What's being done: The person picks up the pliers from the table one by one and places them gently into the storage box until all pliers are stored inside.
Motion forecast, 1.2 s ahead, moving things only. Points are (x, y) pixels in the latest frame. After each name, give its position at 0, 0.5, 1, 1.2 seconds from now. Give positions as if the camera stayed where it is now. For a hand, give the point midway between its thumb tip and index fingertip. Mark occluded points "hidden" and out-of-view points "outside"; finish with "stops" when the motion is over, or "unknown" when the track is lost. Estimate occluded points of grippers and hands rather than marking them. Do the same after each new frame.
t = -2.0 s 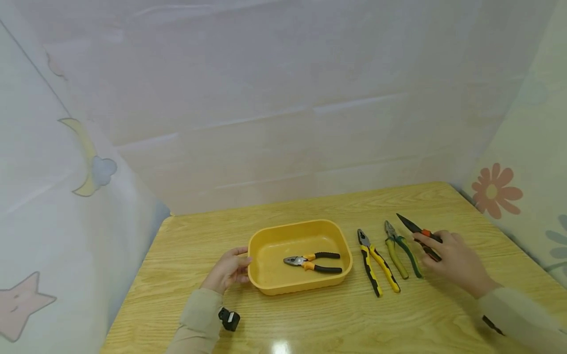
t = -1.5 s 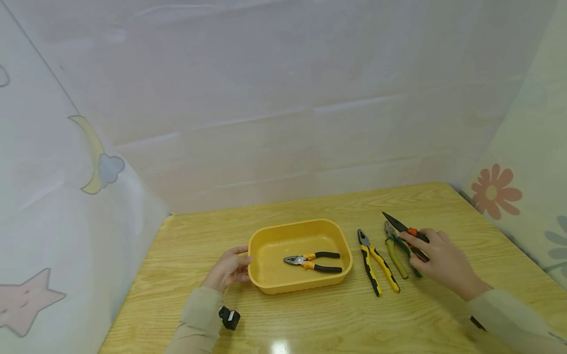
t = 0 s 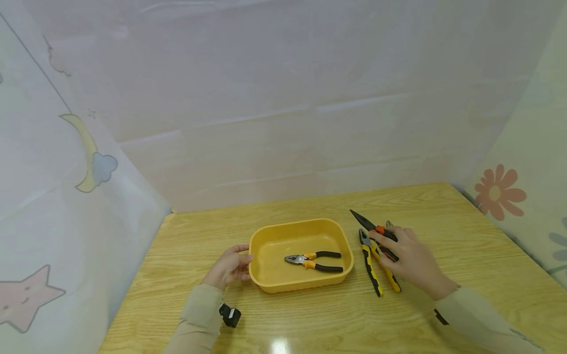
red and black needle-nose pliers: (377, 231) (363, 232) (351, 234) (347, 235)
right hand: (383, 245) (370, 246) (359, 249) (354, 250)

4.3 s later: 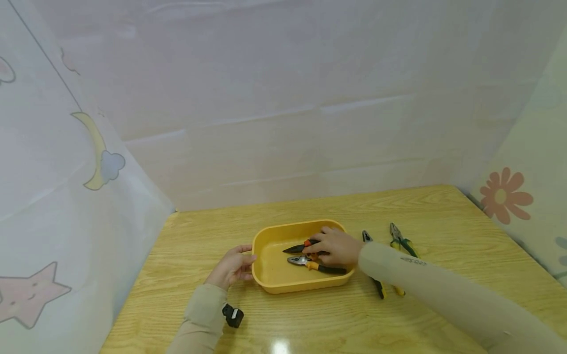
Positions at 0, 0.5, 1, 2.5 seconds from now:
right hand: (316, 255) (316, 253) (317, 253) (343, 258)

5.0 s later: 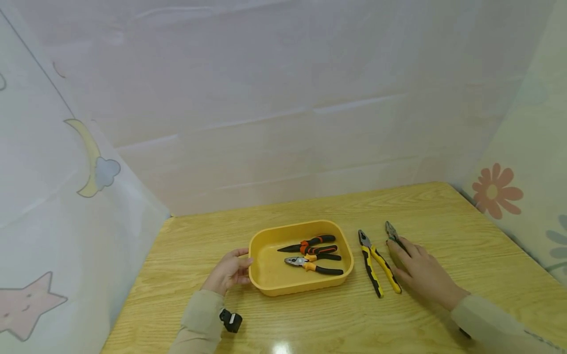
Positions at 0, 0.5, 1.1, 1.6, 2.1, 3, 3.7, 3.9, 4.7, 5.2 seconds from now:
green and yellow pliers: (396, 240) (396, 240) (396, 242) (397, 241) (398, 240) (399, 238) (398, 230) (398, 229) (396, 227) (392, 226)
right hand: (398, 257) (398, 258) (398, 256) (399, 256) (404, 254) (404, 248) (404, 244) (404, 244) (403, 241) (399, 241)

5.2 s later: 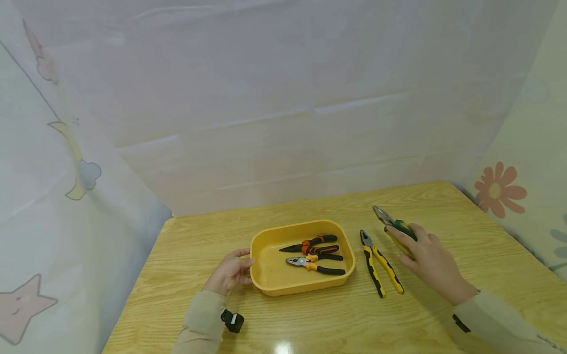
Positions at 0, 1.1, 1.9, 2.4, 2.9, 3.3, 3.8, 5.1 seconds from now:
green and yellow pliers: (394, 226) (382, 227) (372, 227) (368, 228) (361, 228) (356, 229) (353, 231) (341, 234)
right hand: (402, 241) (389, 242) (378, 244) (376, 244) (364, 243) (363, 246) (361, 246) (351, 248)

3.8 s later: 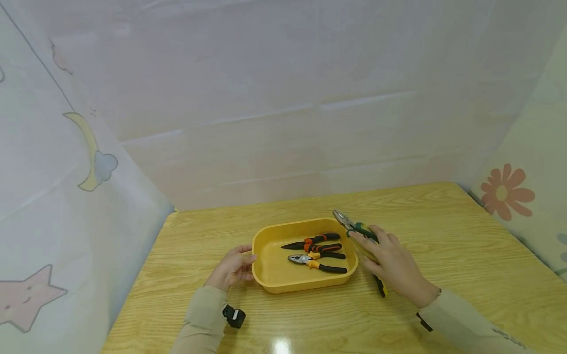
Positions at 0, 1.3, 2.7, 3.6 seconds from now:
green and yellow pliers: (356, 230) (345, 233) (332, 235) (323, 241)
right hand: (364, 245) (354, 248) (339, 252) (334, 257)

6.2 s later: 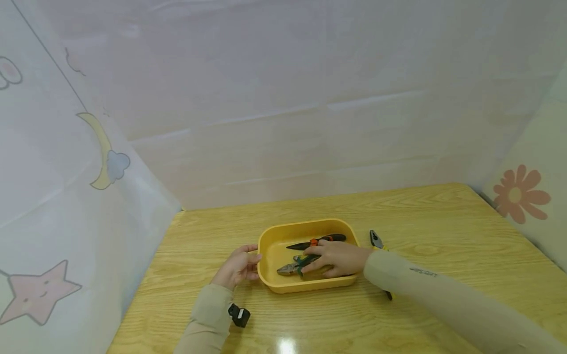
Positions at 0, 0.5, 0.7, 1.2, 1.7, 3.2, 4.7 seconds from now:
right hand: (317, 276) (316, 279) (317, 279) (323, 263) (348, 257) (376, 263) (377, 272)

